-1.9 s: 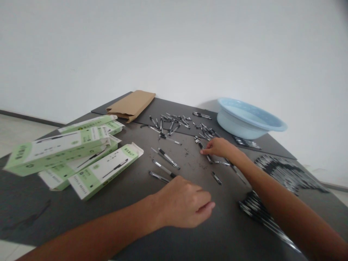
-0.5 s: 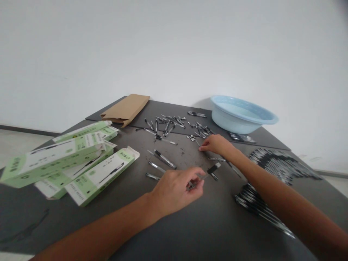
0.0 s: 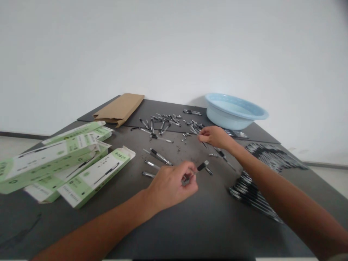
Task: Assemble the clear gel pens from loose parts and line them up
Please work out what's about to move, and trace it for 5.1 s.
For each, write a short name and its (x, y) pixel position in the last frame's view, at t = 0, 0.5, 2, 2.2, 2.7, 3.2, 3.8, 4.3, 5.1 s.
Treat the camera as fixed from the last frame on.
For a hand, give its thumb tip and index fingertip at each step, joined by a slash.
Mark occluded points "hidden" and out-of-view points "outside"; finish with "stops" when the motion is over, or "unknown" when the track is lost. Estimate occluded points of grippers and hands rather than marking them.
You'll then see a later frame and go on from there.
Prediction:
clear pen barrel with black grip: (196, 172) (195, 174) (200, 182) (201, 181) (201, 183) (204, 185) (204, 187) (204, 184) (203, 180)
thin black ink refill: (200, 138) (247, 157) (269, 161) (269, 162) (266, 161) (257, 165) (226, 180) hidden hidden
left hand: (190, 178)/(195, 174) (191, 178)/(195, 175) (196, 183)/(202, 183) (197, 182)/(202, 183) (197, 184)/(202, 185) (199, 186)/(205, 187) (198, 189)/(204, 189) (198, 190)/(201, 188) (197, 187)/(200, 183)
right hand: (197, 138)/(199, 139) (246, 165)/(228, 149) (260, 161)/(250, 170) (260, 162)/(250, 171) (255, 162)/(245, 169) (242, 171)/(232, 174) (223, 189)/(216, 168) (228, 157)/(225, 154) (189, 141)/(189, 140)

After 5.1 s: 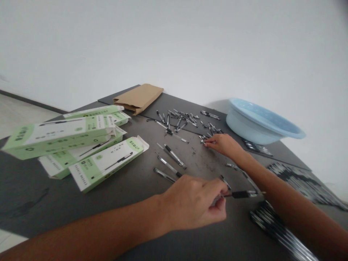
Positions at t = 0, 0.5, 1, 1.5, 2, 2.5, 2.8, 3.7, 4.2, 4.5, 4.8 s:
clear pen barrel with black grip: (228, 195) (225, 192) (225, 200) (226, 207) (227, 206) (230, 209) (240, 209) (243, 213) stops
small silver pen tip cone: (203, 141) (229, 147) (264, 181) (266, 194) (262, 196) (244, 193) (244, 191) (251, 197) (249, 194) (247, 190) (248, 190)
left hand: (219, 201)/(225, 198) (219, 197)/(224, 196) (218, 205)/(226, 205) (219, 210)/(228, 209) (220, 209)/(228, 208) (225, 213)/(230, 211) (227, 217)/(232, 218) (229, 226)/(236, 234) (227, 224)/(233, 235) (231, 222)/(238, 234) (227, 221)/(238, 233)
right hand: (206, 144)/(205, 143) (227, 149)/(224, 149) (267, 182)/(254, 173) (267, 197)/(265, 188) (258, 202)/(261, 193) (269, 217)/(251, 186) (255, 201)/(254, 194) (259, 206)/(252, 195) (249, 204)/(250, 196) (263, 196)/(240, 188) (252, 199)/(250, 192)

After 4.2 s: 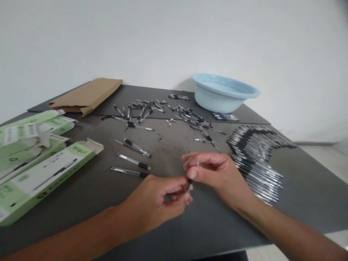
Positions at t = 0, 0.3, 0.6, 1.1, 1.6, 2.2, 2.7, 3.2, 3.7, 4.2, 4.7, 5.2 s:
clear pen barrel with black grip: (189, 184) (189, 181) (189, 183) (190, 184) (190, 186) (189, 185) (187, 180) (187, 180) (188, 178) (189, 178) (186, 177) (188, 184)
small silver pen tip cone: (197, 164) (194, 161) (195, 161) (195, 158) (197, 163) (195, 159) (192, 158) (194, 162) (197, 159) (198, 159) (193, 157) (194, 165)
clear pen cap with black clip: hidden hidden hidden hidden hidden hidden hidden hidden hidden (192, 128) (194, 134) (199, 152)
left hand: (183, 199)/(189, 207) (185, 196)/(192, 205) (182, 196)/(193, 204) (189, 193)/(191, 206) (191, 195)/(193, 208) (189, 193)/(191, 202) (188, 191)/(187, 199) (188, 192)/(188, 194) (188, 194)/(190, 197) (186, 193)/(189, 195) (187, 190)/(186, 194) (189, 195)/(189, 200)
right hand: (187, 175)/(189, 167) (198, 163)/(180, 162) (189, 170)/(187, 163) (193, 166)/(186, 163) (194, 167)/(183, 165) (194, 165)/(185, 160) (207, 150)/(203, 141) (222, 127)/(227, 125) (202, 130)/(200, 129) (193, 129)/(194, 128) (195, 140)/(195, 137) (200, 153)/(191, 143)

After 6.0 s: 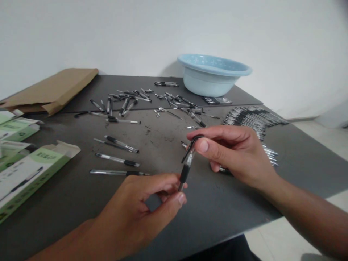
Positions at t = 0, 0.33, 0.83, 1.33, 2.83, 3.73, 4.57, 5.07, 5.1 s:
clear pen barrel with black grip: (183, 181) (182, 179) (182, 175) (186, 166) (168, 89) (163, 85) (166, 86) stops
clear pen cap with black clip: (191, 147) (189, 150) (190, 156) (194, 143) (163, 88) (157, 85) stops
left hand: (180, 195)/(186, 195) (180, 192)/(183, 198) (180, 186)/(180, 195) (179, 184)/(181, 187) unknown
right hand: (190, 147)/(188, 137) (189, 152)/(182, 142) (188, 159)/(173, 152) (179, 179)/(169, 173) (167, 89)/(168, 86) (154, 87)/(156, 85) (170, 116)/(172, 114) (171, 116)/(174, 115) (172, 121)/(176, 120)

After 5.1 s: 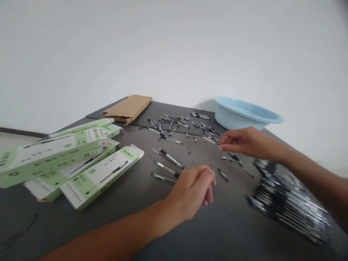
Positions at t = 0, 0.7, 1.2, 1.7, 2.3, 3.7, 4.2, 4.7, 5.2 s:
thin black ink refill: (215, 143) (228, 189) (226, 167) (218, 160) (198, 146) (258, 151) (288, 153) (281, 153) (244, 167)
clear pen barrel with black grip: (171, 140) (171, 140) (171, 140) (173, 138) (224, 174) (225, 186) (224, 190) (223, 191) (222, 187)
left hand: (210, 171)/(212, 185) (240, 198)/(237, 203) (225, 179)/(229, 181) (217, 170)/(221, 175) (201, 154)/(202, 161) (229, 179)/(226, 205) (228, 186)/(218, 212) (226, 185)/(215, 212) (224, 184)/(217, 207)
right hand: (220, 147)/(221, 147) (240, 195)/(232, 200) (182, 135)/(182, 134) (177, 140)/(178, 140) (217, 185)/(215, 176) (265, 144)/(251, 151) (292, 143)/(283, 153) (278, 145)/(273, 153) (252, 175)/(248, 179)

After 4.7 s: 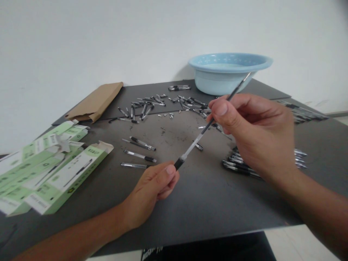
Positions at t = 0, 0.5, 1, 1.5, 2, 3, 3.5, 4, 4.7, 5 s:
thin black ink refill: (217, 115) (190, 141) hidden hidden hidden hidden hidden hidden hidden hidden
clear pen barrel with black grip: (173, 170) (172, 167) (172, 166) (171, 164) (169, 161) (172, 160) (173, 160) (172, 158) (172, 163) (164, 166)
clear pen cap with black clip: (199, 146) (198, 146) (197, 145) (197, 139) (199, 138) (193, 142) stops
left hand: (174, 165)/(168, 192) (171, 164)/(170, 186) (171, 163)/(169, 186) (171, 163)/(168, 185) (169, 158)/(167, 181) (170, 158)/(170, 179) (172, 159)/(172, 179) (170, 157)/(176, 174) (170, 160)/(179, 178) (169, 163)/(169, 185)
right hand: (211, 106)/(211, 117) (181, 152)/(180, 157) (199, 147)/(200, 143) (200, 142)/(199, 144) (206, 137)/(198, 139) (198, 141)/(193, 142) (200, 135)/(198, 133) (210, 114)/(211, 115) (194, 114)/(193, 111) (180, 113)/(178, 112)

